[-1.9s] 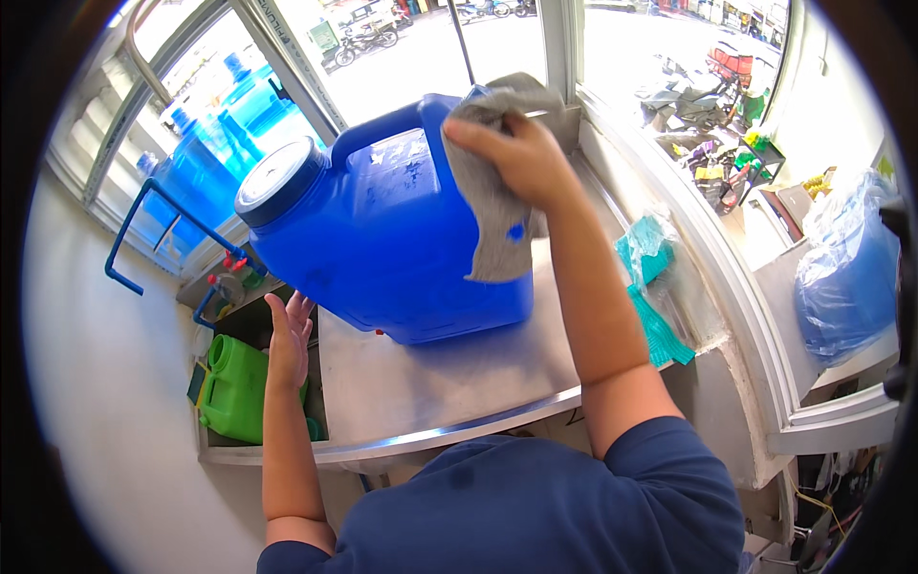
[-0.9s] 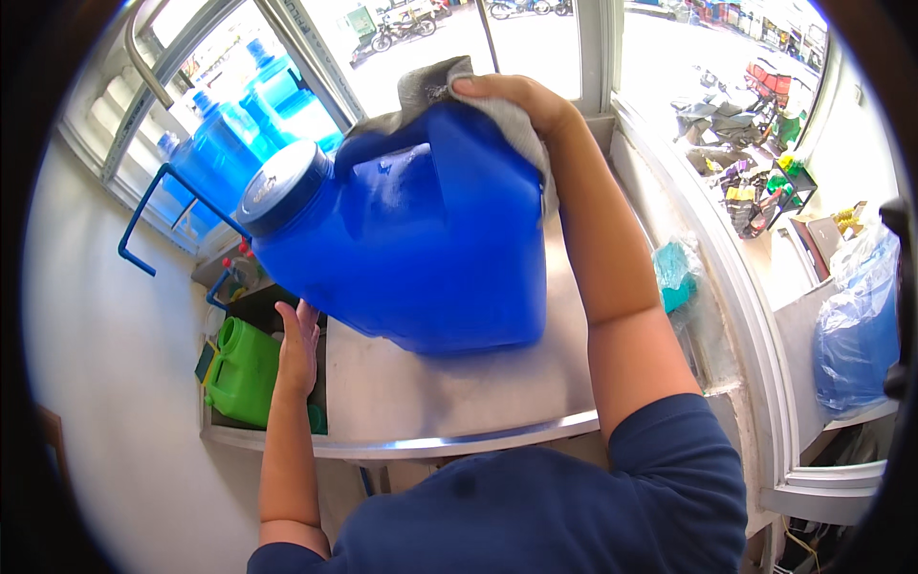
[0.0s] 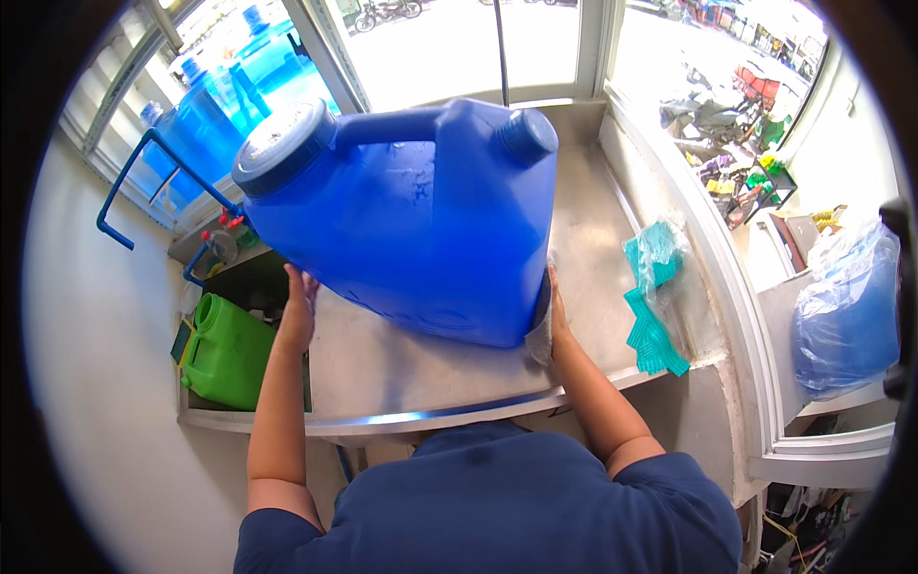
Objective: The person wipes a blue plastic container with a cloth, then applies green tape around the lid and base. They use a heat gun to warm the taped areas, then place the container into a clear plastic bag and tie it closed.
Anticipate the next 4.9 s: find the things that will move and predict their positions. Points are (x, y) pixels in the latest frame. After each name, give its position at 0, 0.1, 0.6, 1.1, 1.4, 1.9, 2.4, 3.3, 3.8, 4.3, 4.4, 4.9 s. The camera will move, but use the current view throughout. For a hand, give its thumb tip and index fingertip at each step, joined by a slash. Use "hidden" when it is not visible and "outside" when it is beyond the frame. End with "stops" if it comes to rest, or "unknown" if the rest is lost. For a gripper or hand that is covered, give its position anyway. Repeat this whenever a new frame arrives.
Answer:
blue plastic water container: (409, 230) (412, 229) (384, 252) (399, 243) (390, 239) (301, 266) (394, 231) (407, 229) (307, 227) (307, 227) (307, 227) (406, 208)
gray cloth: (541, 327) (546, 287) (457, 235) (463, 243) (437, 246) (248, 219) (349, 204) (359, 150) (263, 253) (682, 183) (627, 162) (364, 127)
left hand: (280, 267)/(313, 255) (296, 265)/(319, 253) (332, 275)/(349, 256) (342, 281)/(358, 255) (353, 285)/(362, 258) (254, 328)/(258, 261) (338, 219)/(366, 186) (349, 142)/(395, 139) (262, 300)/(288, 227) (481, 104)/(438, 27) (257, 121)/(231, 108) (329, 204)/(240, 188)
right hand: (548, 257)/(527, 248) (551, 251)/(533, 223) (356, 238)/(428, 164) (352, 107)/(441, 159) (380, 273)/(422, 217) (236, 279)/(249, 212) (368, 100)/(417, 56) (353, 133)/(408, 71) (337, 286)/(334, 236) (728, 224)/(701, 175) (670, 167)/(629, 133) (374, 52)/(331, 123)

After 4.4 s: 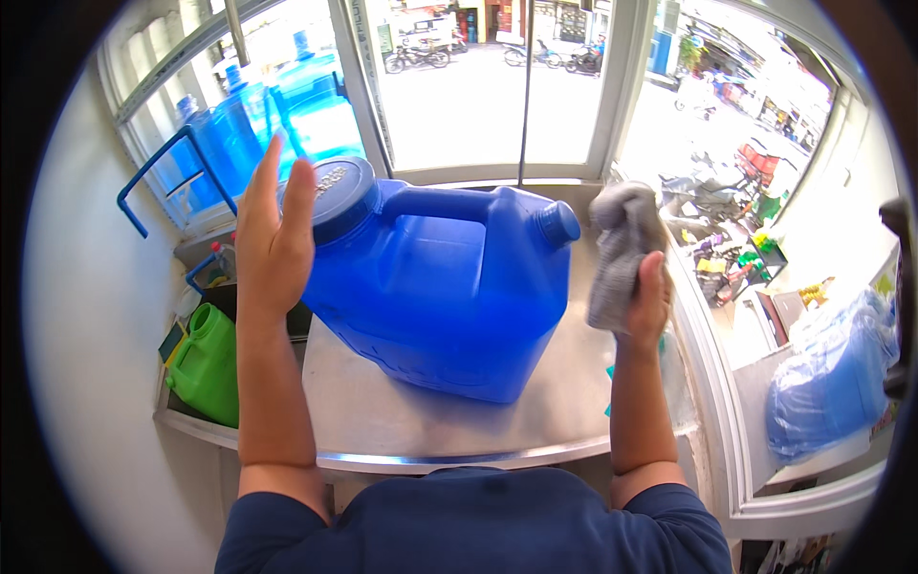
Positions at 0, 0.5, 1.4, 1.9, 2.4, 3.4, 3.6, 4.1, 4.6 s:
blue plastic water container: (438, 294) (430, 278) (432, 272) (429, 281) (439, 287) (382, 321) (405, 318) (419, 311) (432, 283)
gray cloth: (621, 251) (397, 189) (412, 184) hidden hidden hidden (334, 196) (346, 212) (497, 362)
left hand: (315, 168)/(284, 142) (356, 253)/(271, 216) unknown
right hand: (658, 258)/(627, 224) (421, 124)/(366, 176) (429, 176)/(390, 200) (495, 241)/(463, 254) (545, 324)/(525, 320) (295, 229)/(310, 211) (297, 244)/(283, 190) (316, 253)/(299, 210) (471, 370)/(493, 346)

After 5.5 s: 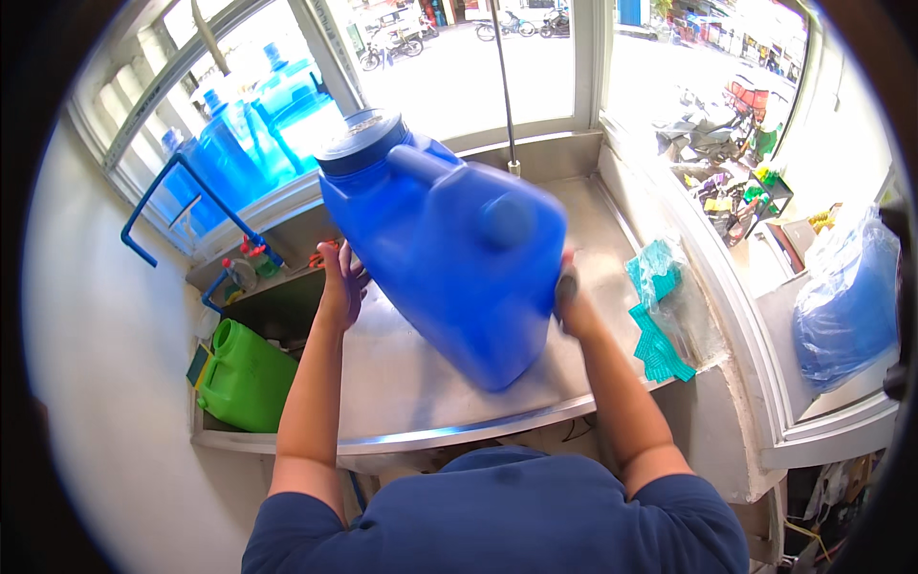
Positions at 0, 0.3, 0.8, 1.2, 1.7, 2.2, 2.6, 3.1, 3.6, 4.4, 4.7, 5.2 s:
blue plastic water container: (452, 251) (410, 265) (412, 262) (404, 262) (423, 257) (492, 318) stops
gray cloth: (565, 287) (493, 197) (518, 259) (494, 183) (527, 260) (467, 409) (488, 474) (466, 451) hidden hidden hidden hidden
large green seal band: (661, 344) (661, 344) (661, 344) (661, 344) (661, 344) (661, 344) (661, 344) (661, 344) (661, 344) (651, 341) (665, 337) (685, 344)
left hand: (324, 244)/(353, 243) (348, 209)/(377, 211) (350, 225)/(374, 230) (352, 273)/(371, 278) (412, 335)/(439, 345) (431, 379)/(455, 379) (454, 483)/(462, 483) (446, 449)/(440, 440) (465, 484)/(462, 474) (505, 444)/(508, 446) (541, 435)/(542, 419) (414, 348)/(387, 286)
right hand: (555, 258)/(531, 257) (456, 242)/(451, 176) (501, 260)/(497, 239) (483, 170)/(465, 170) (431, 352)/(494, 263) (493, 396)/(481, 385) (507, 499)/(514, 484) (486, 442)/(493, 430) (487, 469)/(498, 451) (663, 344)/(668, 342) (673, 333)/(682, 329) (681, 322)/(693, 309)

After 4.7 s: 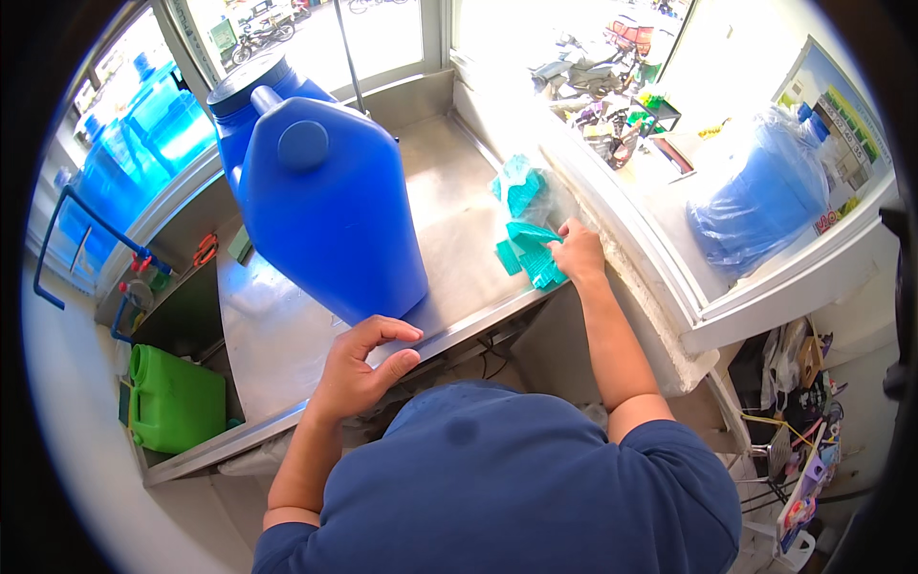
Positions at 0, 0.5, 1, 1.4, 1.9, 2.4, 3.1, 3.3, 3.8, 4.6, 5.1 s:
blue plastic water container: (327, 194) (327, 194) (344, 190) (343, 187) (291, 234) (291, 234) (291, 234) (291, 234) (291, 234) (322, 183) (319, 181)
small green cap seal: hidden hidden (537, 268) (508, 195) (365, 88) (349, 109) (353, 120) (354, 121) (352, 138) (387, 40) (387, 40)
large green seal band: (534, 238) (540, 227) (505, 271) stops
left hand: (416, 357)/(413, 341) (243, 274)/(215, 224) (214, 114)/(249, 113) (216, 120)/(211, 119) (294, 108)/(301, 74) (296, 109)/(315, 89) (295, 148)/(308, 105) (304, 165)/(311, 111) (322, 181)/(320, 113) (204, 93)/(246, 95) (150, 197)/(186, 184)
right hand: (552, 242)/(562, 236) (554, 226)/(565, 211) (528, 271)/(533, 268) (489, 207)/(505, 196) (316, 112)/(325, 88) (318, 120)/(347, 101) (335, 135)/(349, 99) (333, 157)/(345, 105) (339, 174)/(329, 96) (321, 288)/(400, 185) (416, 191)/(444, 114)

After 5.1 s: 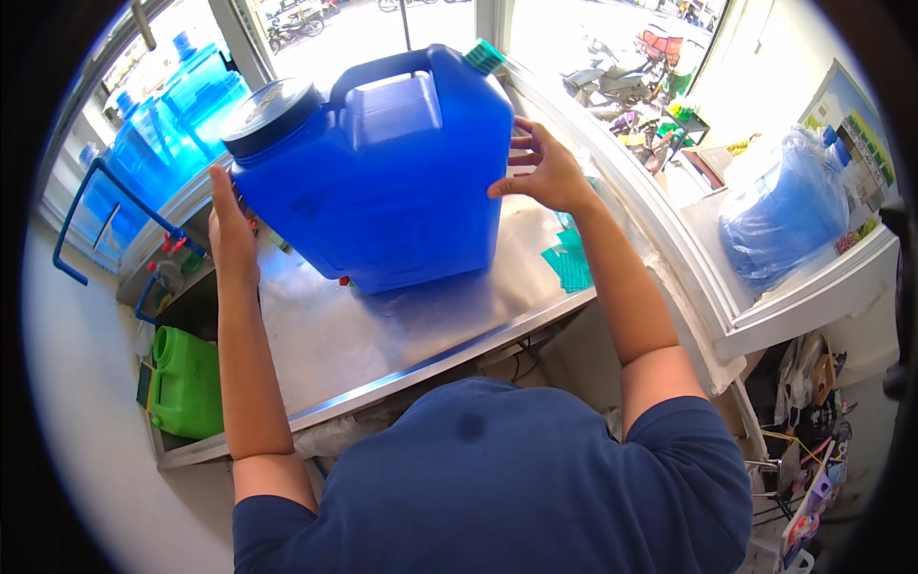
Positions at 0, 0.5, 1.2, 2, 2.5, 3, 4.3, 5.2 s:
small green spigot seal: (568, 267) (566, 265) (497, 290) (366, 344) (363, 320) (364, 302) (353, 290) (365, 293)
left hand: (209, 169)/(243, 163) (257, 226)/(234, 203) (474, 294)/(478, 296) (355, 345)/(360, 337) (347, 322)/(351, 323) (356, 300)/(356, 296) (360, 295)/(353, 281) (376, 300)/(357, 281)
right hand: (489, 190)/(513, 119) (542, 247)/(561, 245) (500, 295)/(497, 282) (372, 334)/(375, 337) (355, 344)/(367, 342) (372, 332)/(379, 310) (421, 339)/(420, 318) (453, 330)/(451, 306)

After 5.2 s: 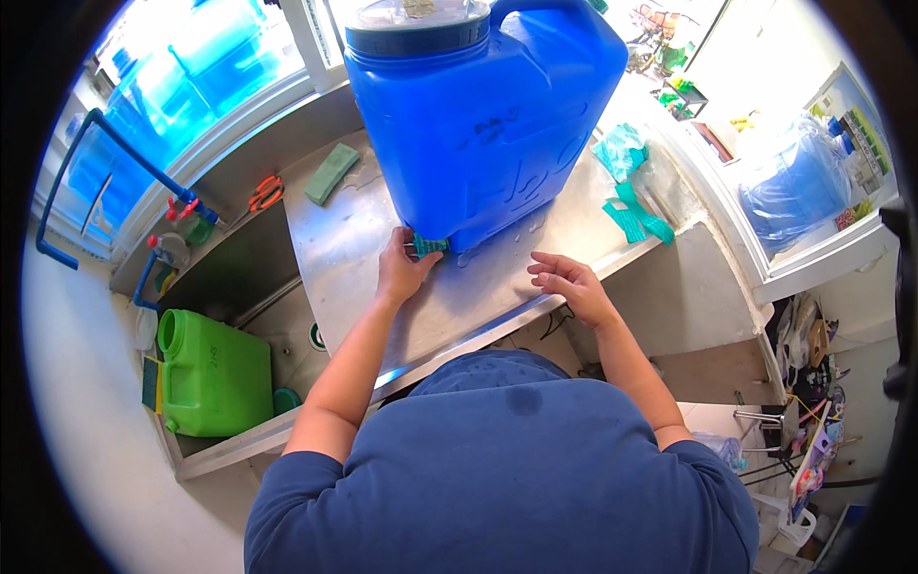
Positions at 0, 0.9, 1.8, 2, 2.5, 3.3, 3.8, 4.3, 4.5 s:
large green seal band: (645, 215) (637, 211) (685, 130) (658, 46) outside (384, 16) (414, 38) (416, 53) (415, 58)
left hand: (440, 253)/(416, 234) (435, 252)/(372, 224) (452, 222)/(347, 126) (417, 37)/outside outside (320, 15)/(331, 18) (368, 30)/(311, 4) (404, 78)/(300, 16) (408, 79)/(291, 30)
right hand: (542, 277)/(532, 255) (650, 225)/(651, 215) (693, 119)/(686, 114) (662, 6)/(639, 0) outside outside (465, 23)/(426, 4) (485, 49)/outside (485, 50)/outside

